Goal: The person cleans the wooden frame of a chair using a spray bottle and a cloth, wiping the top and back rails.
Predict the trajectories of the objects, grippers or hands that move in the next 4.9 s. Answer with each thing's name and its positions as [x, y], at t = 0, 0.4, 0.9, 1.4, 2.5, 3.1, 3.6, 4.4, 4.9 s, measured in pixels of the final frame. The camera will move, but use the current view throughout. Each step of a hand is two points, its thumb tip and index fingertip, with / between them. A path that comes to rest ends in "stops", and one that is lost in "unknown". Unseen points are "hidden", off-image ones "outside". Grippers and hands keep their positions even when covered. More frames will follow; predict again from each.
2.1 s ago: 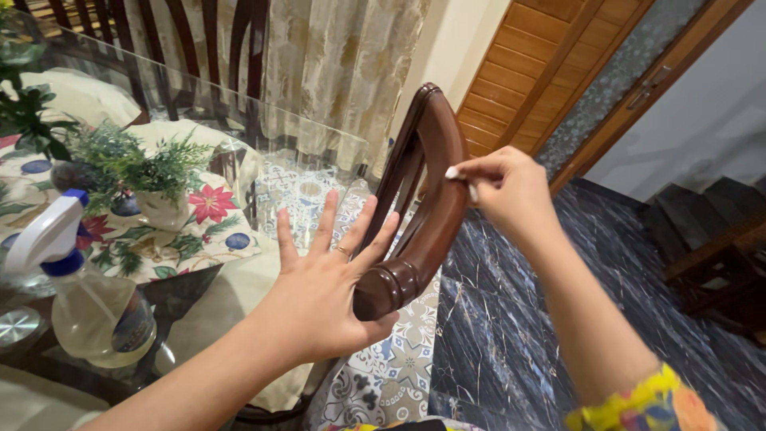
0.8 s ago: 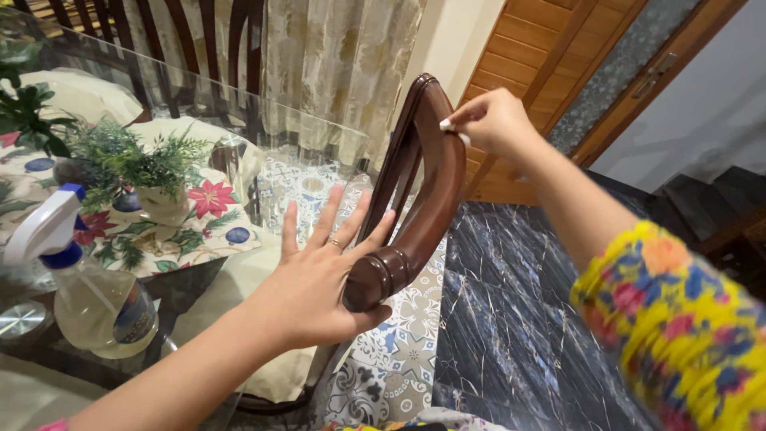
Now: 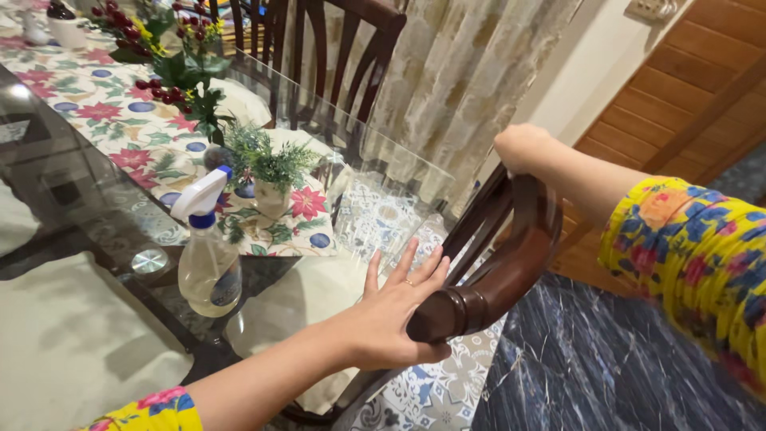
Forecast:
small white wiping cloth: hidden hidden [503, 266] [594, 261] [615, 201] [613, 149] [543, 116] [479, 61] [416, 33]
dark wooden chair with cream seat: [326, 102] [326, 102] [326, 102] [326, 102] [326, 102] [326, 102] [326, 102] [352, 86] [340, 39]
left hand: [444, 360]/[440, 262] [436, 351]/[428, 253] [426, 352]/[428, 270] [384, 226]/[419, 158] [506, 172]/[500, 118] [493, 126]/[497, 91] [429, 88]/[441, 55] [377, 41]/[358, 35] [364, 20]/[345, 11]
right hand: [511, 164]/[511, 159] [510, 229]/[508, 219] [524, 268]/[502, 260] [600, 260]/[590, 248] [624, 199]/[615, 189] [620, 147]/[610, 141] [549, 113]/[540, 110] [482, 56]/[473, 57] [421, 28]/[413, 28]

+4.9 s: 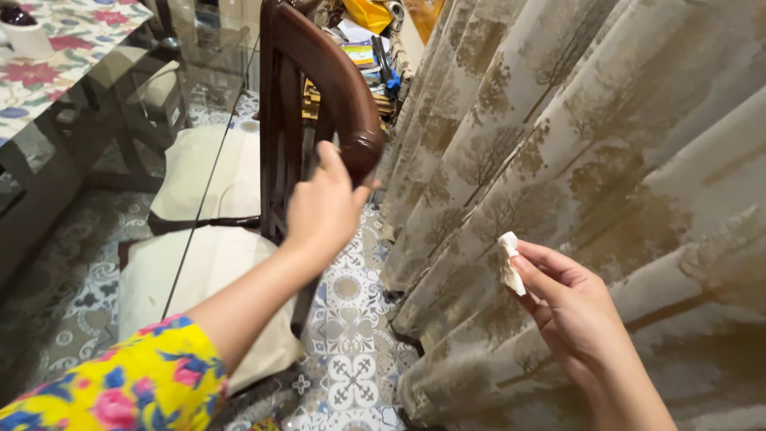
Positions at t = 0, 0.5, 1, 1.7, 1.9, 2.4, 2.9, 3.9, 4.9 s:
small white wiping cloth: [510, 263] [457, 157] [390, 44] [336, 0] outside [322, 0] [332, 20] [373, 60] [298, 3]
dark wooden chair with cream seat: [293, 204] [311, 163] [318, 132] stops
left hand: [374, 183]/[325, 155] [380, 152]/[367, 115] [292, 111]/[284, 86] [280, 86]/[269, 66] [272, 91]/[260, 72] [263, 96]/[251, 77] [261, 104]/[250, 86] [259, 111]/[252, 96] [256, 127]/[250, 111]
right hand: [524, 264]/[513, 245] [463, 153]/[463, 145] [405, 53]/[397, 43] outside/[337, 2] outside outside/[335, 12] [340, 15]/[336, 20] [379, 49]/[376, 61] [311, 3]/[305, 5]

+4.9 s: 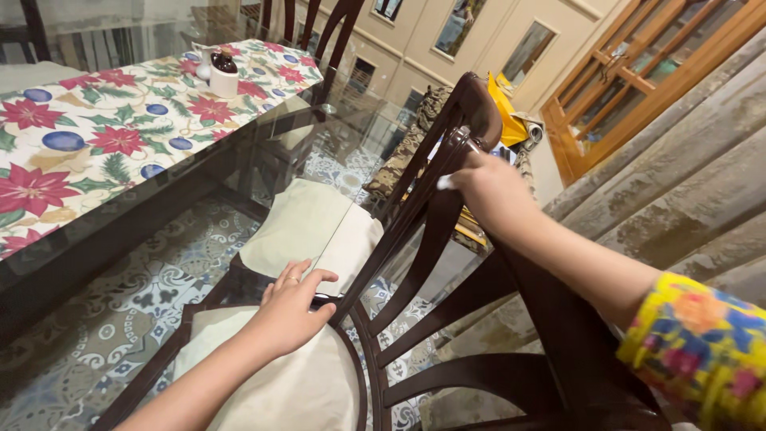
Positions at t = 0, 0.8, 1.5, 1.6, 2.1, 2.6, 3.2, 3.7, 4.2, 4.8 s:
small white wiping cloth: [446, 182] hidden hidden hidden [402, 244] [425, 207] [388, 246] [356, 280] [400, 253] [437, 230]
left hand: [331, 309]/[333, 278] [334, 311]/[336, 281] [331, 311]/[335, 282] [331, 310]/[335, 280] [330, 307]/[335, 280] [322, 306]/[331, 280] [321, 311]/[329, 286] [355, 286]/[362, 295] [392, 267]/[399, 265] [428, 236]/[431, 226]
right hand: [464, 188]/[455, 186] [466, 235]/[465, 232] [463, 231]/[462, 228] [466, 204]/[465, 203] [418, 249]/[412, 247] [429, 215]/[425, 212] [404, 303]/[402, 300] [357, 289]/[363, 279] [387, 280]/[397, 253] [402, 286]/[404, 257]

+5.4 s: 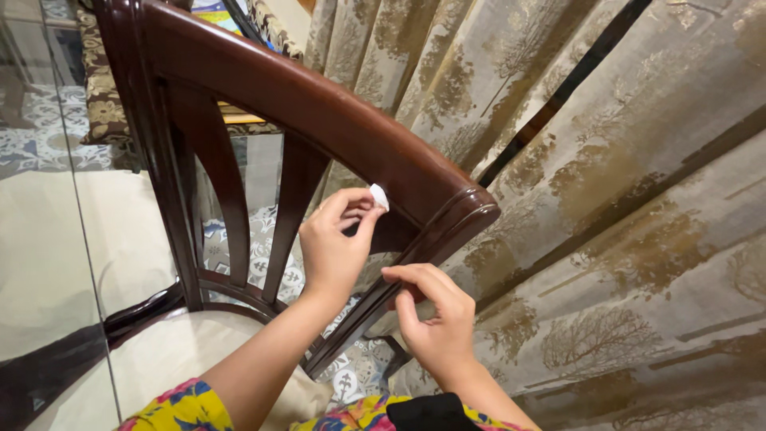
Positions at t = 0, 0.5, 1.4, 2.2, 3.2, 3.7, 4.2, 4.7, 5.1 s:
small white wiping cloth: [378, 198] [391, 246] [323, 269] [474, 185] [425, 136] [446, 139] [494, 194] [310, 100] [207, 227]
left hand: [379, 207]/[372, 197] [379, 262]/[385, 255] [323, 268]/[325, 263] [466, 179]/[470, 169] [416, 138]/[432, 131] [437, 141]/[451, 146] [470, 191]/[488, 192] [306, 97]/[308, 90] [203, 226]/[205, 211]
right hand: [405, 288]/[389, 271] [407, 291]/[394, 275] [419, 291]/[403, 275] [506, 224]/[508, 198] [502, 226]/[503, 199] [511, 227]/[515, 202] [509, 226]/[511, 201] [484, 239]/[488, 212] [426, 297]/[440, 240]

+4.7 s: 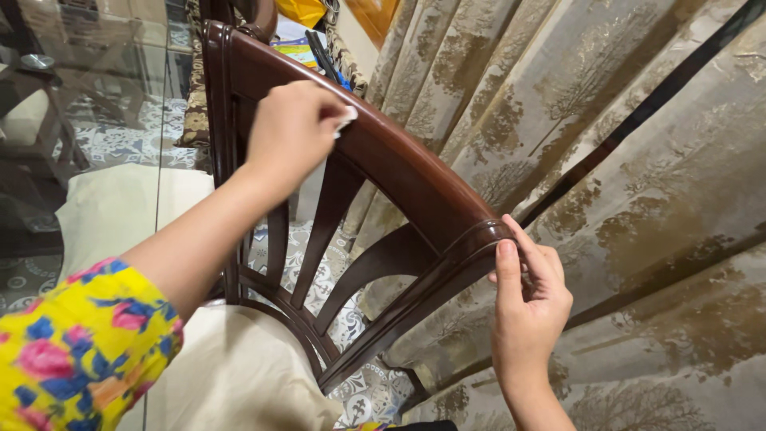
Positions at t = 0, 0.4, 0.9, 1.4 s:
small white wiping cloth: [346, 119] [250, 230] [158, 307] [275, 346]
dark wooden chair with cream seat: [317, 239] [317, 239] [309, 301] [413, 276]
left hand: [343, 116]/[345, 110] [248, 229]/[249, 216] [152, 311]/[149, 290] [273, 346]/[267, 331]
right hand: [504, 245]/[507, 221] [449, 296]/[462, 245] [436, 352]/[417, 300] [531, 295]/[498, 273]

